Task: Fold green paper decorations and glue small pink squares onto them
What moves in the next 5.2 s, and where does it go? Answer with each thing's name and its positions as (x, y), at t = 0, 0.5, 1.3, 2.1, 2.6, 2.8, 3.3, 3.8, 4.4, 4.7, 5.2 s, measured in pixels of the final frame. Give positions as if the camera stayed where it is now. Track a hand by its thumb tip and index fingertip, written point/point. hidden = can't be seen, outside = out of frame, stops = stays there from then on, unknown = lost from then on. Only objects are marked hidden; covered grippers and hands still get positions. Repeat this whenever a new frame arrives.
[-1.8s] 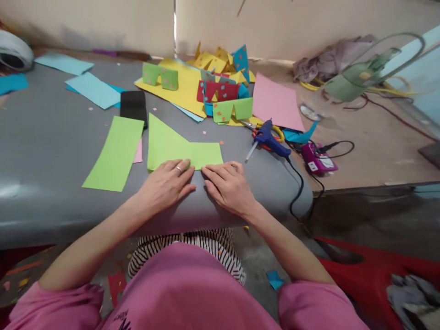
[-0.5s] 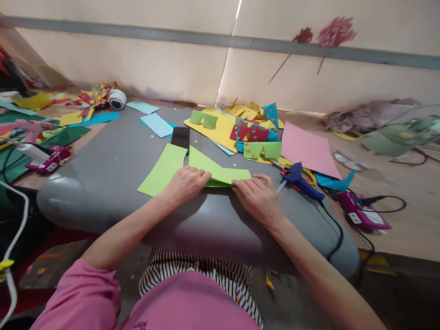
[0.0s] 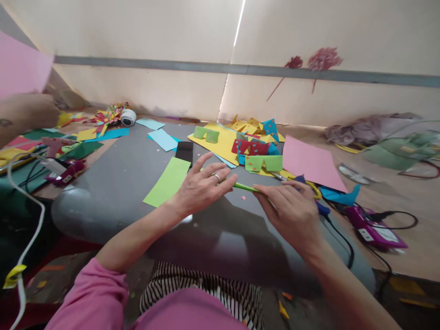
large folded green paper: (239, 185) (259, 202) (250, 194) (258, 199) (252, 207) (251, 207) (260, 207) (258, 215) (271, 190) (265, 188) (255, 217)
left hand: (230, 185)/(236, 178) (245, 192)/(252, 193) (240, 174)/(236, 175) (278, 172)/(269, 181) (270, 174)/(263, 180) (268, 173)/(258, 180) (273, 176)/(259, 183) (289, 179)/(282, 183) (233, 171)/(228, 171) (232, 169)/(226, 167) (242, 176)/(238, 168)
right hand: (255, 192)/(253, 189) (272, 208)/(266, 201) (299, 167)/(297, 177) (295, 173)/(287, 164) (293, 171)/(281, 171) (307, 173)/(296, 160) (315, 170)/(305, 169) (297, 176)/(290, 178) (398, 164)/(387, 173) (387, 170)/(379, 176) (340, 178)/(331, 182)

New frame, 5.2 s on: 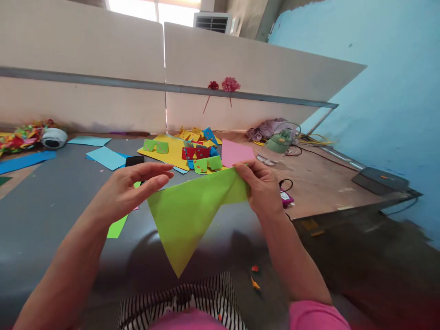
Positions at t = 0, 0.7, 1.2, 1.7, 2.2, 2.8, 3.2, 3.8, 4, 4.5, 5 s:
large folded green paper: (192, 209) (203, 204) (194, 196) (193, 213) (196, 213) (195, 212) (189, 212) (175, 224) (169, 218) (168, 201) (169, 204)
left hand: (173, 177)/(175, 171) (182, 191)/(175, 200) (153, 191)/(157, 185) (183, 226)/(187, 225) (188, 229)/(192, 227) (189, 231)/(193, 232) (187, 240)/(196, 232) (182, 281)/(196, 264) (183, 262)/(195, 249) (184, 233)/(187, 223) (193, 263)/(189, 226)
right hand: (236, 164)/(237, 168) (243, 165)/(243, 169) (244, 189)/(243, 185) (199, 215)/(198, 215) (196, 224)/(195, 223) (194, 227)/(193, 227) (196, 224)/(194, 226) (206, 196)/(202, 198) (206, 188)/(205, 190) (200, 195)/(199, 192) (189, 220)/(186, 213)

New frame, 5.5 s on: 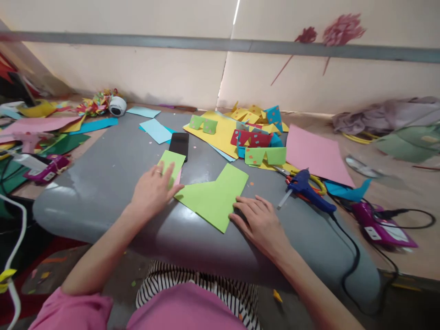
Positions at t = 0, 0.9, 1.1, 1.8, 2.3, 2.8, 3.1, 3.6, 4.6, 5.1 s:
green paper strip: (169, 168) (165, 200) (165, 200) (165, 200) (165, 200) (165, 200) (165, 200) (165, 200) (165, 200) (191, 177)
light and dark blue paper sheets: (156, 130) (189, 120) (189, 121) (240, 172) (239, 174) (248, 158) (241, 159) (256, 160) (290, 145) (249, 148)
small pink paper square: (178, 177) (178, 177) (178, 177) (178, 177) (171, 173) (187, 138) (208, 161) (191, 164) (177, 156) (177, 156)
left hand: (181, 185)/(172, 165) (184, 133)/(183, 129) (182, 132)/(186, 125) (234, 171)/(238, 157) (168, 175)/(168, 163) (182, 133)/(179, 135) (207, 150)/(206, 151) (186, 154)/(187, 145) (175, 140)/(172, 132) (198, 164)/(193, 163)
right hand: (232, 212)/(234, 208) (235, 213)/(233, 207) (235, 212)/(233, 206) (242, 162)/(240, 161) (242, 168)/(244, 166) (257, 161)/(251, 157) (246, 163)/(241, 160) (259, 158)/(262, 156) (295, 145)/(305, 137) (261, 145)/(267, 133)

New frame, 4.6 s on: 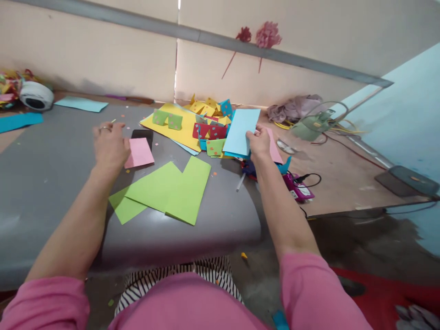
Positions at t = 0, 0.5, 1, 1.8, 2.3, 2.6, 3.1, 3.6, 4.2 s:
large folded green paper: (175, 191) (175, 191) (175, 191) (183, 206) (172, 197) stops
green paper strip: (126, 205) (156, 176) (166, 129) (227, 169) (227, 169) (226, 162) (257, 108) (201, 160) (201, 160)
light and dark blue paper sheets: (241, 133) (209, 139) (196, 144) (237, 173) (237, 173) (232, 149) (255, 126) (227, 162) (227, 162)
blue glue gun: (250, 169) (250, 169) (250, 169) (250, 169) (250, 169) (250, 169) (250, 169) (252, 170) (233, 180)
left hand: (130, 137)/(126, 127) (162, 160)/(157, 160) (167, 134)/(162, 130) (179, 206)/(175, 183) (178, 221)/(171, 194) (178, 218)/(172, 193) stops
right hand: (245, 133)/(251, 125) (218, 136)/(223, 124) (201, 152)/(199, 148) (194, 220)/(188, 207) (246, 185)/(235, 172) (232, 174)/(225, 172) (262, 133)/(259, 122) (256, 181)/(252, 179) (242, 193)/(241, 183)

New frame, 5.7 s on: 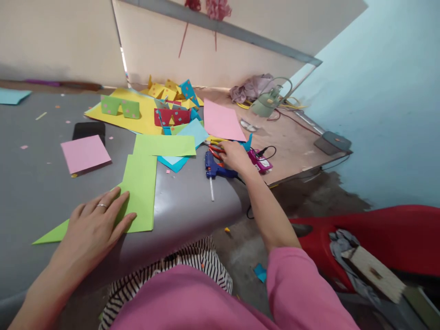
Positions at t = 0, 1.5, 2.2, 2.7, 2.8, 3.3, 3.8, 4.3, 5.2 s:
large folded green paper: (134, 199) (136, 195) (137, 198) (139, 189) (139, 188) (139, 188) (147, 196) (147, 197) (148, 200)
red and yellow scissors: (217, 147) hidden (188, 245) (187, 246) (187, 245) (187, 246) (189, 238) (191, 239) (185, 236)
left hand: (129, 212)/(126, 195) (152, 226)/(137, 193) (149, 225)/(137, 192) (152, 217)/(137, 193) (151, 217)/(137, 192) (145, 210)/(140, 198) (138, 216)/(149, 206) (150, 234)/(151, 215) (159, 213)/(147, 184)

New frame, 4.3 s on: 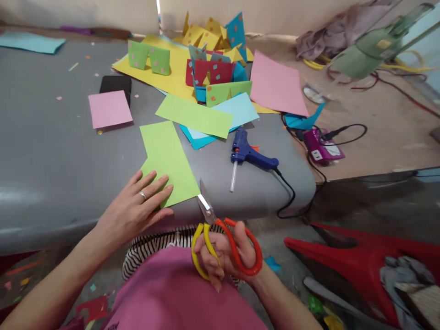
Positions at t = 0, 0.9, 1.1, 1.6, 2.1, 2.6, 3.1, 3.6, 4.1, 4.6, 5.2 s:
large folded green paper: (169, 169) (171, 173) (172, 174) (175, 185) (173, 190) (171, 201) (171, 204) (171, 207) (172, 208) (170, 206) (166, 207)
red and yellow scissors: (216, 228) (210, 224) (213, 223) (213, 225) (206, 220) (205, 222) (204, 217) (204, 219) (203, 217) (203, 209) (205, 224)
left hand: (168, 208)/(172, 189) (181, 188)/(171, 155) (180, 191)/(171, 156) (183, 208)/(172, 166) (180, 215)/(172, 171) (181, 196)/(173, 161) (181, 197)/(174, 163) (183, 204)/(174, 165) (186, 209)/(174, 165) (186, 210)/(173, 165) (173, 169)/(164, 134)
right hand: (239, 218)/(201, 250) (233, 211)/(192, 245) (235, 210)/(196, 244) (233, 209)/(194, 245) (228, 205)/(190, 243) (225, 209)/(184, 246) (227, 205)/(192, 242) (224, 205)/(189, 240) (222, 202)/(189, 245) (227, 198)/(182, 230) (224, 215)/(191, 249)

